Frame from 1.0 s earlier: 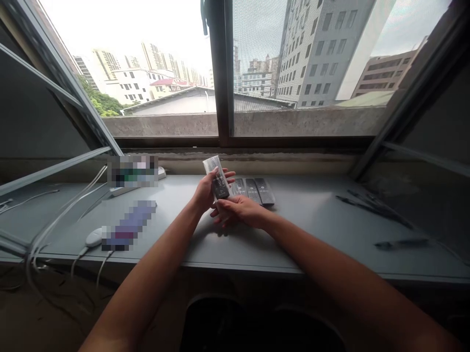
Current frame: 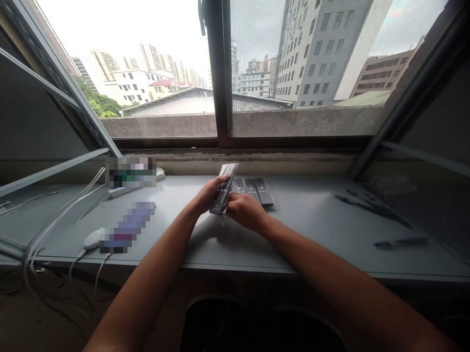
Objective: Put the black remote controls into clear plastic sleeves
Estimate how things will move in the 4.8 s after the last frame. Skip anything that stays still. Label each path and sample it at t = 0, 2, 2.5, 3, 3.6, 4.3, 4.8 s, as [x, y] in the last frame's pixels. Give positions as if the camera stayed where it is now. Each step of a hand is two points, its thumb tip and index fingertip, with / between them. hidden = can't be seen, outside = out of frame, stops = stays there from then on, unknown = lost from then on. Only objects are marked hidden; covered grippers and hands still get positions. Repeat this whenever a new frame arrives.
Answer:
black remote in a clear sleeve: [223, 192] [211, 194] [214, 194] [217, 194] hidden hidden hidden
left hand: [228, 175]/[229, 186] [216, 191]/[215, 177] [216, 190]/[219, 181] [222, 189]/[220, 185] [223, 189]/[225, 187] stops
right hand: [224, 210]/[222, 214] [232, 192]/[231, 193] [232, 192]/[231, 194] [231, 194]/[230, 195] [224, 210]/[223, 198] stops

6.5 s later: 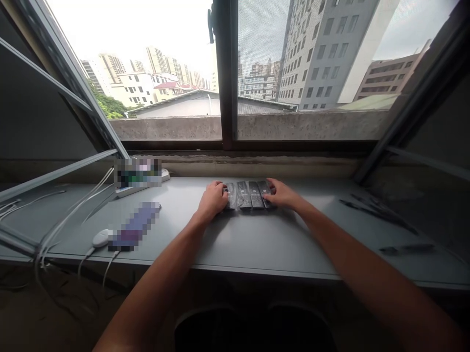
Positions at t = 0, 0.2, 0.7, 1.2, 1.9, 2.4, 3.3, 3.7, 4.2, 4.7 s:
black remote control: [267, 195] [268, 193] [262, 180] [236, 193] [240, 198] [243, 201] [246, 203] [250, 208] stops
clear plastic sleeve: [267, 197] [269, 195] [261, 179] [238, 195] [243, 202] [244, 204] [241, 197] [240, 195] [239, 192] [235, 192]
left hand: [224, 192]/[227, 188] [224, 191]/[228, 187] [233, 179]/[235, 180] [228, 173]/[225, 181] [225, 171]/[235, 177] [230, 175]/[238, 180] [234, 175]/[241, 186] [238, 180]/[240, 195] stops
right hand: [264, 195]/[267, 179] [265, 196]/[270, 178] [260, 182]/[258, 179] [242, 201]/[242, 205] [240, 207]/[242, 211] [239, 207]/[240, 210] [240, 204]/[239, 208] stops

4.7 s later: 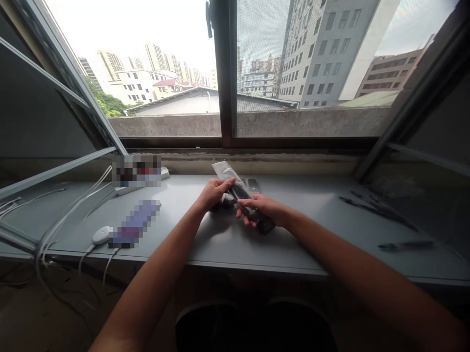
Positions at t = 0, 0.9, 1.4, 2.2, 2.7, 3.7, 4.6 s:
black remote control: [251, 206] [262, 205] [256, 223] [270, 213] [275, 187] [269, 179] [256, 187]
clear plastic sleeve: [234, 189] [228, 187] [224, 191] [212, 188] [203, 193] [185, 203] [185, 203]
left hand: [237, 178]/[237, 191] [228, 173]/[229, 180] [218, 169]/[224, 175] [214, 180]/[210, 173] unknown
right hand: [238, 201]/[237, 204] [245, 199]/[233, 199] [243, 232]/[226, 230] [246, 210]/[231, 212] [268, 170]/[254, 176] [266, 173]/[260, 174] [253, 180]/[241, 186]

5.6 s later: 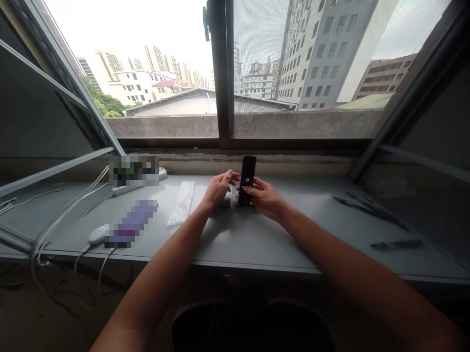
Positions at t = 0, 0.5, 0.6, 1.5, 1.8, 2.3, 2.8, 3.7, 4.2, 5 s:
black remote control: [247, 181] [249, 185] [254, 177] [261, 192] stops
black remote control: [252, 194] [252, 194] [252, 194] [252, 194] [252, 194] [249, 192] [247, 191] [239, 180] [235, 178] [234, 194]
clear plastic sleeve: [252, 195] [252, 195] [252, 195] [252, 195] [252, 195] [249, 194] [247, 193] [237, 178] [234, 177] [236, 197]
left hand: [233, 171]/[240, 178] [228, 169]/[234, 176] [230, 173]/[233, 174] [234, 183]/[237, 181] [234, 183]/[237, 182] [234, 183]/[237, 183] [234, 184]/[241, 182] [238, 176]/[230, 163] [240, 176]/[236, 172] [222, 166]/[222, 175]
right hand: [243, 189]/[243, 180] [243, 187]/[243, 181] [252, 179]/[254, 173] [261, 189]/[264, 185] [250, 202]/[254, 198] [248, 208]/[250, 208] [248, 197]/[254, 197] [242, 195]/[248, 196] [243, 187]/[244, 179] [235, 206]/[238, 208]

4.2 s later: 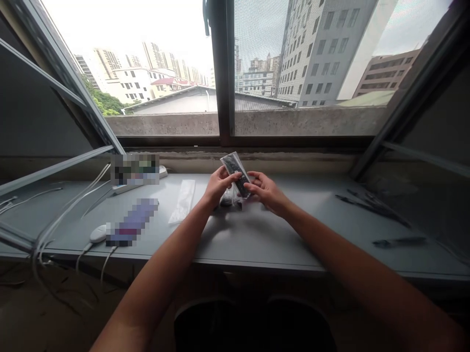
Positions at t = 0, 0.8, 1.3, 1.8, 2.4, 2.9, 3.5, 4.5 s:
black remote control: [238, 176] [237, 192] [241, 192] [242, 195] [245, 196] [246, 201] stops
clear plastic sleeve: [237, 175] [239, 195] [242, 194] [241, 194] [242, 189] [239, 184] [237, 178] [231, 174]
left hand: [241, 174]/[237, 170] [223, 164]/[223, 173] [229, 167]/[229, 176] [231, 167]/[229, 178] [233, 168]/[233, 181] stops
right hand: [244, 186]/[245, 177] [236, 204]/[240, 206] [237, 201]/[239, 203] [237, 200]/[238, 202] [237, 196]/[236, 200] [236, 197]/[235, 200] [237, 195]/[236, 198] [238, 193]/[239, 199]

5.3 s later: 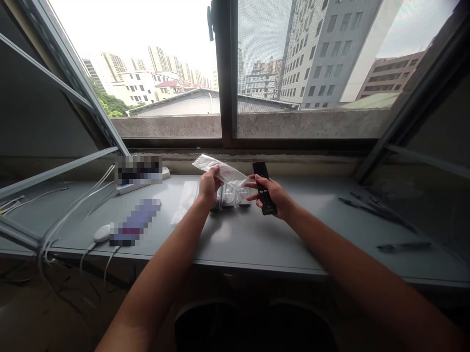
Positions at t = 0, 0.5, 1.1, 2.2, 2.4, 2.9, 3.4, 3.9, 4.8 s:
black remote control: [264, 189] [253, 205] [252, 215] [251, 208] [252, 204] [252, 204] [254, 195] [258, 186] [258, 186]
clear plastic sleeve: [220, 170] [234, 181] [227, 188] [233, 179] [219, 179] [184, 201] stops
left hand: [220, 164]/[220, 170] [235, 172]/[239, 177] [227, 170]/[229, 170] [231, 171]/[228, 171] [217, 171]/[213, 164] [187, 191]/[181, 186] [197, 193]/[192, 187] [226, 170]/[230, 166] [230, 181]/[236, 180]
right hand: [254, 177]/[250, 178] [241, 201]/[232, 202] [240, 217]/[230, 218] [238, 207]/[230, 206] [240, 202]/[232, 202] [241, 201]/[233, 203] [249, 180]/[237, 188] [258, 177]/[250, 180] [259, 178]/[250, 179]

